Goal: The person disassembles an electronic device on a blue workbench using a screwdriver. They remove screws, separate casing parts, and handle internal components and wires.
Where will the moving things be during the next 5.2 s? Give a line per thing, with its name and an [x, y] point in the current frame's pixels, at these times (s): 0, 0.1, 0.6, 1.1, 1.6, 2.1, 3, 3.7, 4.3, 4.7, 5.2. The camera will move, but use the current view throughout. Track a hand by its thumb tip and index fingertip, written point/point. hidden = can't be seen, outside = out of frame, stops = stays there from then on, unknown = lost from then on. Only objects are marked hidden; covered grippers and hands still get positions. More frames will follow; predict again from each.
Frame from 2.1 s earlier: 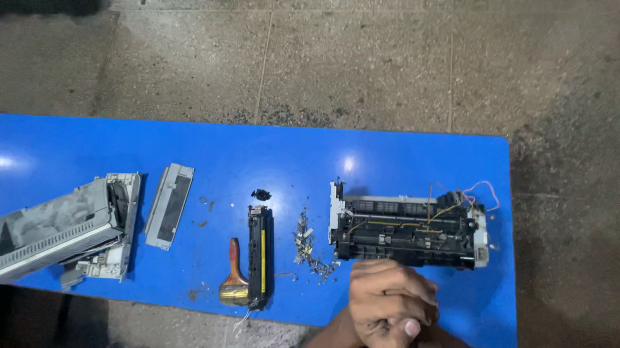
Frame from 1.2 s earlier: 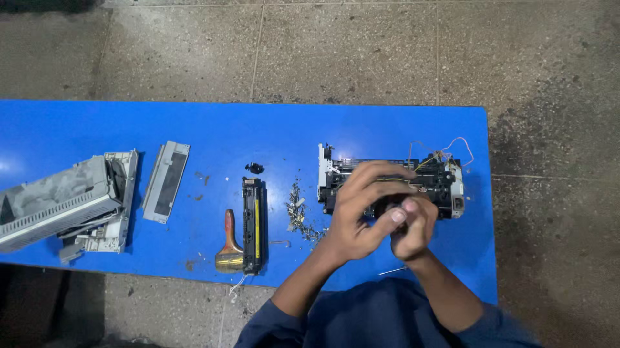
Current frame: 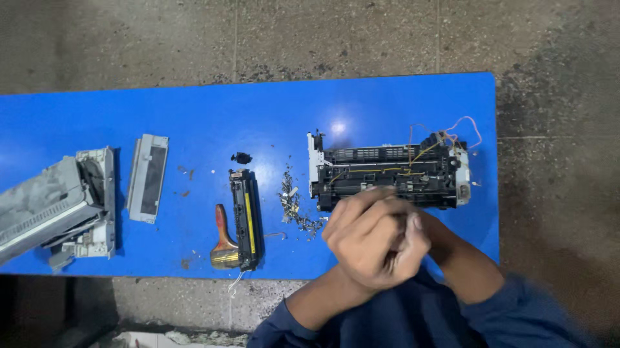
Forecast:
large dark-handled screwdriver: [389, 232] [387, 232] [377, 229] [387, 223] [400, 215] [377, 194] [386, 222] [371, 197] [388, 217] hidden hidden
left hand: [423, 221]/[409, 228] [424, 229]/[401, 231] [409, 255]/[406, 240] [396, 255]/[396, 236] [335, 181]/[353, 167] [366, 210]/[372, 205] [366, 212]/[369, 205] [367, 203]/[365, 195] [367, 208]/[369, 203] [363, 205]/[368, 194] [367, 205]/[370, 194]
right hand: [388, 250]/[363, 242] [391, 250]/[364, 245] [388, 232]/[379, 208] [388, 249]/[365, 250] [411, 191]/[376, 217] [385, 200]/[368, 203] [379, 229]/[383, 235] [376, 194]/[369, 182] [399, 231]/[391, 233] [358, 220]/[385, 196] [392, 221]/[395, 202]

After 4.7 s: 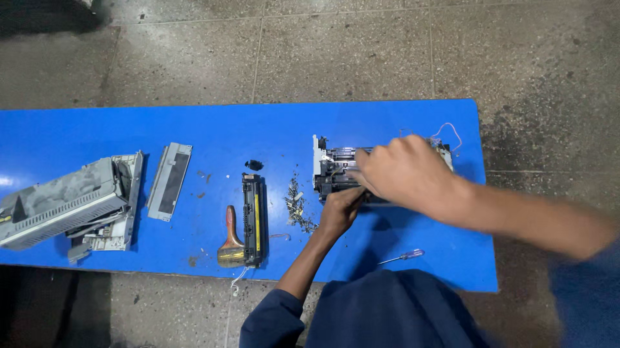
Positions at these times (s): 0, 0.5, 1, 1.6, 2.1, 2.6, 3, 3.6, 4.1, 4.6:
large dark-handled screwdriver: hidden hidden hidden [360, 185] hidden hidden hidden [374, 167] [436, 171] [364, 174]
left hand: [360, 200]/[365, 189] [364, 199]/[366, 189] [362, 199]/[362, 194] [364, 198]/[366, 187] [362, 197]/[356, 187] [366, 206]/[359, 194] [356, 202]/[356, 195] [346, 193]/[345, 185] [326, 203]/[326, 196] [313, 204]/[330, 193]
right hand: [352, 184]/[375, 166] [381, 191]/[384, 176] [366, 193]/[362, 180] [378, 183]/[374, 166] [364, 202]/[361, 190] [371, 198]/[365, 192] [360, 210]/[342, 197] [365, 177]/[364, 144] [433, 165]/[449, 143] [359, 178]/[365, 158]

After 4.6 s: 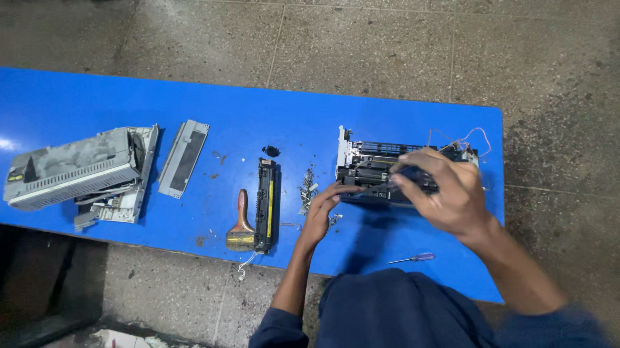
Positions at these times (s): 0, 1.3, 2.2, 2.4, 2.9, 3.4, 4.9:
large dark-handled screwdriver: [405, 174] [347, 170] [352, 185] [325, 159] [329, 163] [335, 161] [329, 172]
left hand: [337, 198]/[354, 189] [327, 185]/[347, 187] [330, 191]/[344, 186] [341, 197]/[345, 191] [296, 153]/[308, 125] [366, 192]/[362, 186] [336, 163]/[336, 150]
right hand: [398, 177]/[410, 157] [344, 180]/[350, 164] [330, 169]/[344, 164] [308, 170]/[329, 155] [343, 191]/[338, 188] [327, 229]/[321, 223] [337, 190]/[331, 183]

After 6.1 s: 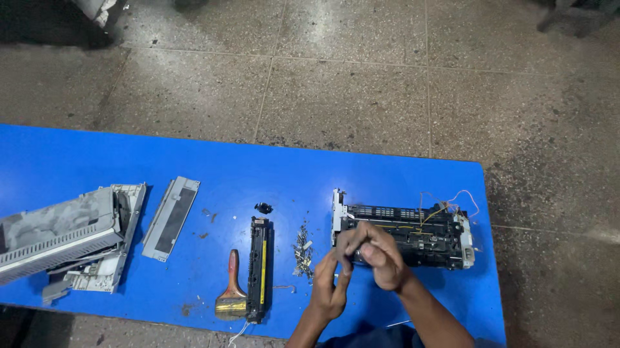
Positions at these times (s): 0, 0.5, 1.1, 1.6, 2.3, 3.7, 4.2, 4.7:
large dark-handled screwdriver: [357, 253] [364, 273] [350, 256] [350, 236] [351, 245] [348, 257] [343, 256] [356, 258]
left hand: [348, 262]/[350, 248] [348, 270]/[352, 261] [341, 262]/[346, 260] [342, 253]/[344, 247] [344, 258]/[346, 257] [340, 261]/[342, 263] [345, 257]/[338, 253] [343, 261]/[344, 257]
right hand: [367, 248]/[356, 252] [361, 284]/[364, 284] [353, 246]/[351, 267] [357, 231]/[342, 238] [355, 230]/[340, 253] [353, 246]/[346, 269] [343, 252]/[340, 243] [351, 254]/[337, 258]

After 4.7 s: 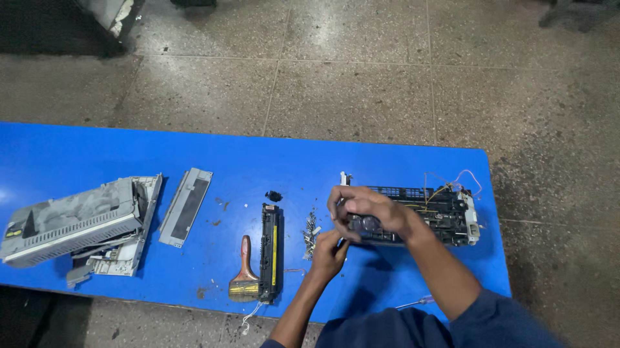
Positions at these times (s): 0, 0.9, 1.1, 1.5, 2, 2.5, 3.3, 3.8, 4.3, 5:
large dark-handled screwdriver: [360, 224] [354, 205] [349, 214] [363, 198] [390, 283] [506, 339] [524, 302] [463, 309] [567, 225] [527, 173]
black printer chassis with wires: [410, 215] [410, 215] [410, 215] [410, 215] [410, 215] [410, 215] [394, 225] [395, 220] stops
left hand: [350, 235]/[351, 232] [351, 224]/[344, 218] [351, 225]/[341, 210] [344, 229]/[335, 217] [406, 297]/[397, 276] outside/[500, 320] [442, 261]/[434, 257] [393, 251]/[397, 241] [431, 219]/[434, 205] [451, 190]/[468, 198]
right hand: [352, 205]/[341, 216] [350, 194]/[349, 197] [344, 190]/[346, 199] [353, 196]/[357, 193] [400, 310]/[397, 263] [476, 343]/[535, 324] [509, 309]/[519, 274] [467, 321]/[454, 305] [560, 223]/outside [520, 170]/[576, 143]

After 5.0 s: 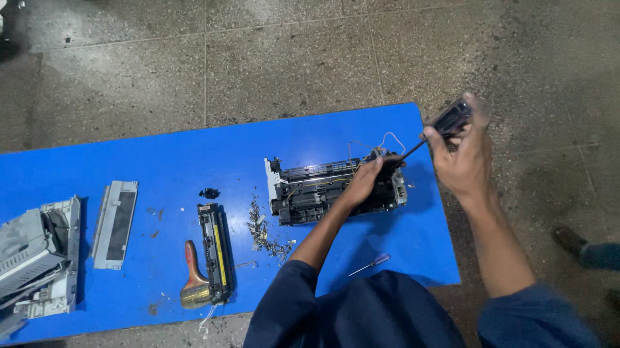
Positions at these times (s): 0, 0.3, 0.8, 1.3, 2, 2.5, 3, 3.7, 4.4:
large dark-handled screwdriver: [433, 132] [434, 136] [428, 144] [425, 144] [432, 126] [437, 120] [442, 114] [433, 125] [428, 130]
left hand: [380, 156]/[401, 159] [378, 156]/[400, 160] [394, 168]/[397, 166] [392, 171]/[394, 168] [439, 100]/[450, 88] [462, 89]/[465, 88] [431, 131]/[430, 106] [413, 152]/[417, 142] [413, 160]/[421, 158]
right hand: [429, 129]/[471, 94] [428, 133]/[466, 97] [419, 132]/[453, 115] [456, 129]/[427, 142] [453, 110]/[440, 109] [447, 135]/[433, 139] [473, 101]/[448, 109] [456, 98]/[441, 103] [455, 90]/[423, 129]

